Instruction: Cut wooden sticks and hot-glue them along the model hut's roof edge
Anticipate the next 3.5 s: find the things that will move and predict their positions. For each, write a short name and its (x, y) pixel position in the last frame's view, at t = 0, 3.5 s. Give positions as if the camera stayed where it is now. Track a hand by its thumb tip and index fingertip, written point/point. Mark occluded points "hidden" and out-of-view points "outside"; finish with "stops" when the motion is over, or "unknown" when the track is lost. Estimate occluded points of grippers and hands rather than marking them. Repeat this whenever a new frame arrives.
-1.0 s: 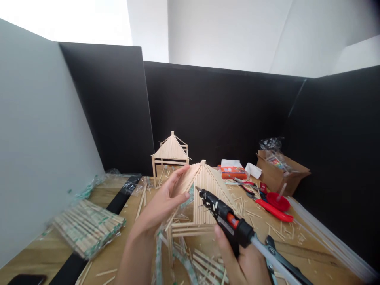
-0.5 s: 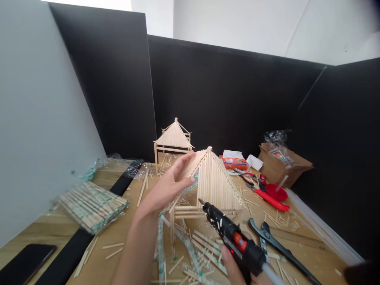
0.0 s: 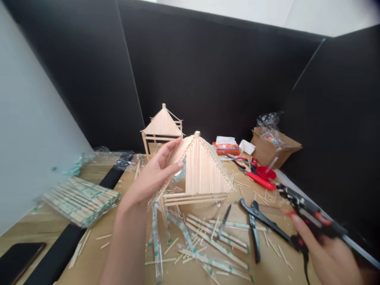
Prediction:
black hot glue gun: (309, 215) (299, 205)
right hand: (292, 215)/(288, 218) (297, 203)/(282, 212)

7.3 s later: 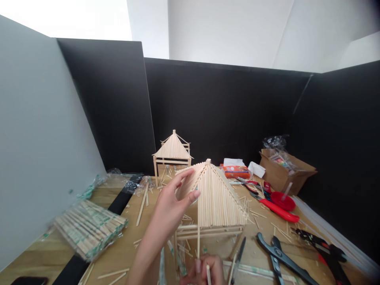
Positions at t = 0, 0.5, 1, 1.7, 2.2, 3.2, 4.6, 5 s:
wooden chopstick: (198, 226) (199, 228) (201, 242) (209, 241) stops
black and clear pen: (238, 260) (238, 260) (238, 260) (238, 260) (238, 263) (237, 272) (234, 270) (234, 270)

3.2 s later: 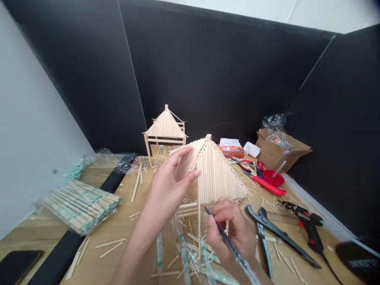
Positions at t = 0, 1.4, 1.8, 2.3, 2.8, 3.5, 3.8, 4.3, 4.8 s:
wooden chopstick: (199, 215) (201, 214) (201, 214) (201, 215) (203, 214) (234, 230) (239, 224) (259, 245) outside
black and clear pen: (229, 243) (225, 242) (226, 243) (228, 244) (232, 269) (307, 268) (247, 240) stops
grey and black cutting shears: (267, 227) (267, 227) (267, 227) (267, 227) (267, 227) (267, 227) (281, 236) (293, 237) (274, 282)
left hand: (199, 169)/(194, 149) (199, 168)/(194, 149) (200, 168)/(195, 149) (199, 169)/(194, 149) (200, 174)/(197, 147) (209, 238)/(214, 244) (217, 233)/(220, 238) (220, 248)/(228, 249) (232, 264)/(244, 282)
right hand: (212, 218)/(217, 226) (209, 215)/(212, 225) (210, 215)/(212, 224) (213, 218)/(216, 228) (211, 233)/(207, 239) (272, 227)/(264, 220) (258, 234)/(270, 214) (292, 254)/(288, 237) (269, 274)/(262, 248)

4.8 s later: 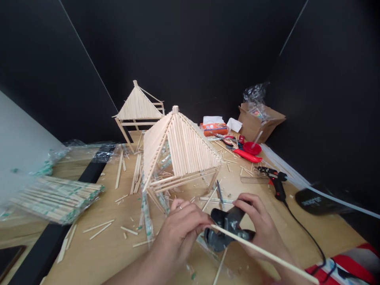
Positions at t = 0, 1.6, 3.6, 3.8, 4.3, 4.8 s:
wooden chopstick: (255, 249) (229, 218) (179, 181) (178, 173) (178, 161) (171, 162)
grey and black cutting shears: (229, 226) (236, 236) (240, 199) (243, 204) stops
left hand: (203, 221)/(212, 232) (227, 235)/(223, 239) (187, 213)/(206, 201) (182, 207)/(200, 192) (171, 192)/(186, 178) (171, 181)/(166, 160)
right hand: (238, 223)/(233, 205) (249, 248)/(240, 243) (240, 193)/(245, 184) (231, 193)/(226, 193) (180, 162)/(179, 168) (168, 156)/(170, 165)

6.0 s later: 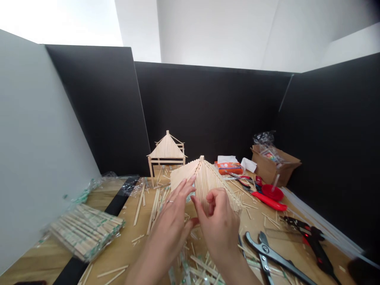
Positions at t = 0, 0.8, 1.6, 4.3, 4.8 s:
black hot glue gun: (309, 234) (309, 234) (309, 234) (232, 238) (233, 238)
right hand: (198, 196)/(206, 202) (223, 208)/(226, 208) (214, 225)/(199, 215) (228, 243)/(232, 255) (226, 246)/(227, 251)

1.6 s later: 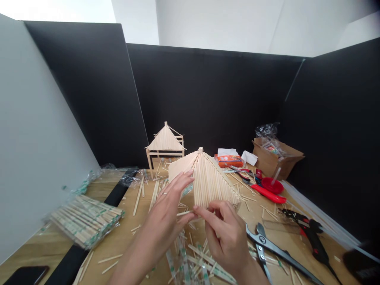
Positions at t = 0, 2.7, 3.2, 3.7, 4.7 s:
black hot glue gun: (308, 226) (228, 234) (229, 234) (229, 229) (225, 200)
right hand: (211, 218)/(196, 208) (224, 238)/(229, 249) (222, 240)/(224, 244) (219, 232)/(220, 233) (214, 206)/(216, 207)

